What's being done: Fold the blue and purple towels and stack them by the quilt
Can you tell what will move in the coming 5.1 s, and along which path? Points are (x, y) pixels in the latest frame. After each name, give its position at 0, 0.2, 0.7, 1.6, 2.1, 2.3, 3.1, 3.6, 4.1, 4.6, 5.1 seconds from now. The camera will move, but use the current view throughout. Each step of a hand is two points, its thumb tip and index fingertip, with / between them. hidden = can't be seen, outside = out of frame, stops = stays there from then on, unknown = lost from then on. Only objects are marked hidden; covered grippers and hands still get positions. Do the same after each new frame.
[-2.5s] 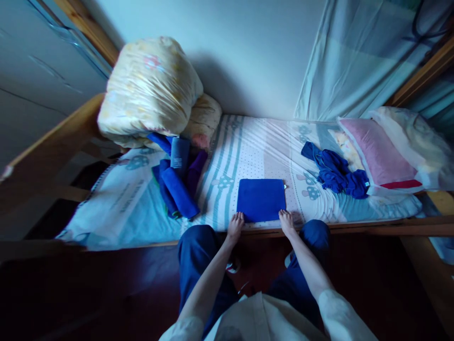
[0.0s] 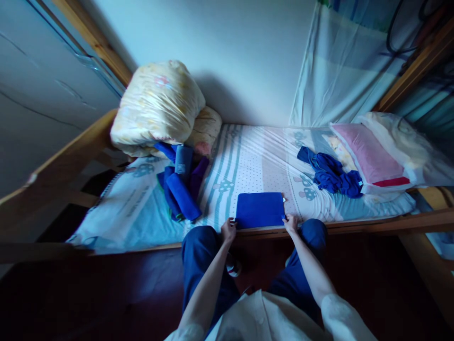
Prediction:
blue towel: (260, 210) (260, 210) (260, 209) (260, 216) (261, 212) (260, 213) (260, 213) (260, 212) (260, 215) stops
left hand: (235, 221)/(235, 218) (240, 222)/(241, 216) (236, 229)/(243, 217) (235, 234)/(243, 227) (236, 224)/(238, 218) (235, 218)/(236, 218) (238, 221)/(238, 216) (237, 228)/(243, 215) (236, 229)/(243, 221) (235, 234)/(243, 225) (236, 220)/(236, 216)

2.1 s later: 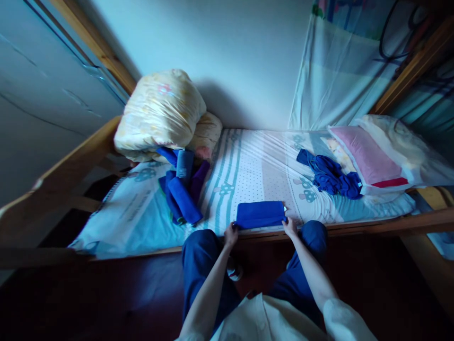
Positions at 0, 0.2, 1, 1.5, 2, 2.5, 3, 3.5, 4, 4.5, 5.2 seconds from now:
left hand: (237, 227)/(239, 221) (236, 221)/(237, 221) (238, 224)/(239, 219) (237, 231)/(243, 218) (236, 233)/(243, 224) (236, 237)/(243, 228) (237, 224)/(236, 220) (238, 216)/(236, 219) (239, 218)/(235, 220) (240, 222)/(237, 222) (242, 212)/(236, 211)

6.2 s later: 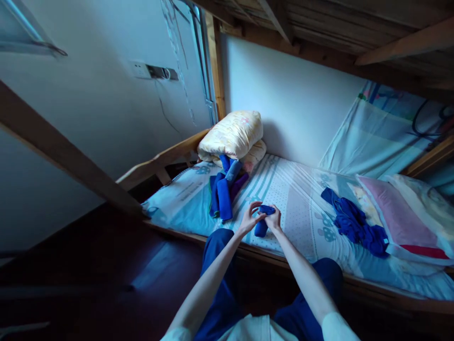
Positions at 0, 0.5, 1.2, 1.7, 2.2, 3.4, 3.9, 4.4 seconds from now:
blue towel: (264, 219) (240, 203) (228, 207) (228, 208) (223, 207) stops
blue towel: hidden hidden hidden hidden hidden hidden (352, 229) (311, 227)
left hand: (264, 214)/(261, 204) (245, 216)/(240, 210) (235, 218)/(232, 215) (234, 218)/(231, 216) (234, 227)/(218, 223) (230, 242)/(216, 232) unknown
right hand: (259, 211)/(265, 209) (230, 196)/(238, 194) (216, 201)/(225, 197) (216, 204)/(224, 198) (237, 225)/(248, 211) (335, 243)/(337, 238) (340, 226)/(342, 223) (298, 236)/(297, 234)

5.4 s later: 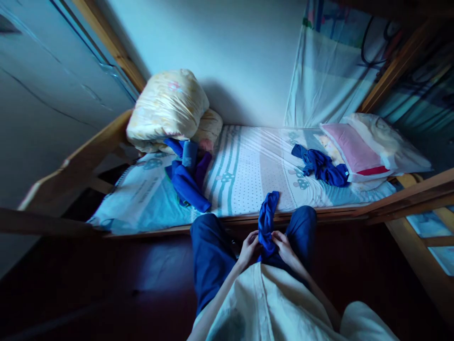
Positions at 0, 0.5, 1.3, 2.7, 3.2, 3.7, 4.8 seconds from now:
blue towel: (267, 224) (266, 221) (268, 236) (221, 242) (225, 248) (235, 223) (263, 162)
left hand: (261, 235)/(261, 232) (264, 235)/(263, 235) (250, 232)/(251, 233) (126, 223)/(132, 223) (117, 258)/(136, 255) unknown
right hand: (271, 235)/(272, 235) (270, 236)/(269, 238) (281, 228)/(279, 229) (308, 244)/(306, 246) (313, 230)/(310, 233) (337, 203)/(330, 201) (320, 158)/(317, 157)

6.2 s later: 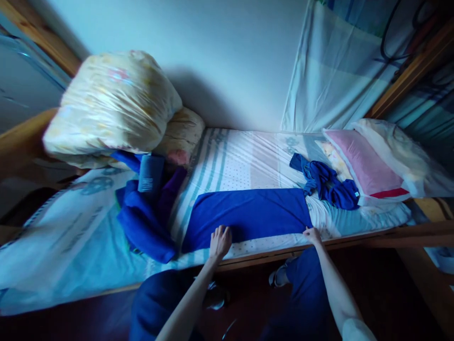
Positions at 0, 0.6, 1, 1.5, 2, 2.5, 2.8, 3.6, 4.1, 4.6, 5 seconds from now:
blue towel: (248, 215) (247, 218) (244, 218) (243, 216) (241, 216) stops
left hand: (226, 234)/(228, 231) (235, 231)/(233, 233) (235, 232)/(234, 234) (235, 231)/(234, 233) (235, 232)/(234, 234) (235, 232)/(234, 234) (236, 232)/(235, 234) (235, 232)/(235, 233) (223, 225)/(222, 216) (224, 212)/(223, 202) (212, 204)/(207, 195)
right hand: (305, 234)/(302, 234) (310, 218)/(308, 217) (316, 195)/(312, 194) (299, 190)/(296, 188) unknown

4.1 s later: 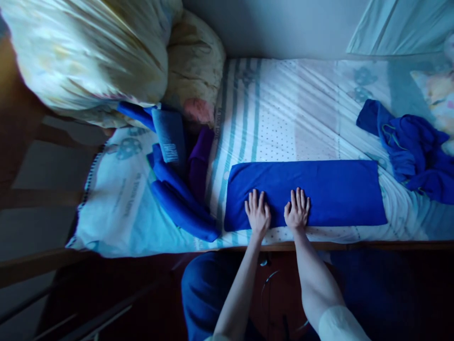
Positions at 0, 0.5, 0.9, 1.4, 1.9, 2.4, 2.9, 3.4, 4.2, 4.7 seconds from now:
left hand: (266, 205)/(264, 193) (266, 189)/(263, 176) (250, 177)/(244, 165) (262, 203)/(258, 189) stops
right hand: (290, 204)/(291, 189) (289, 203)/(291, 189) (289, 203)/(291, 189) (289, 204)/(291, 189) (295, 205)/(297, 190) (367, 192)/(370, 183) (280, 190)/(281, 175) (355, 169)/(363, 161) (295, 226)/(296, 231) (301, 215)/(306, 230)

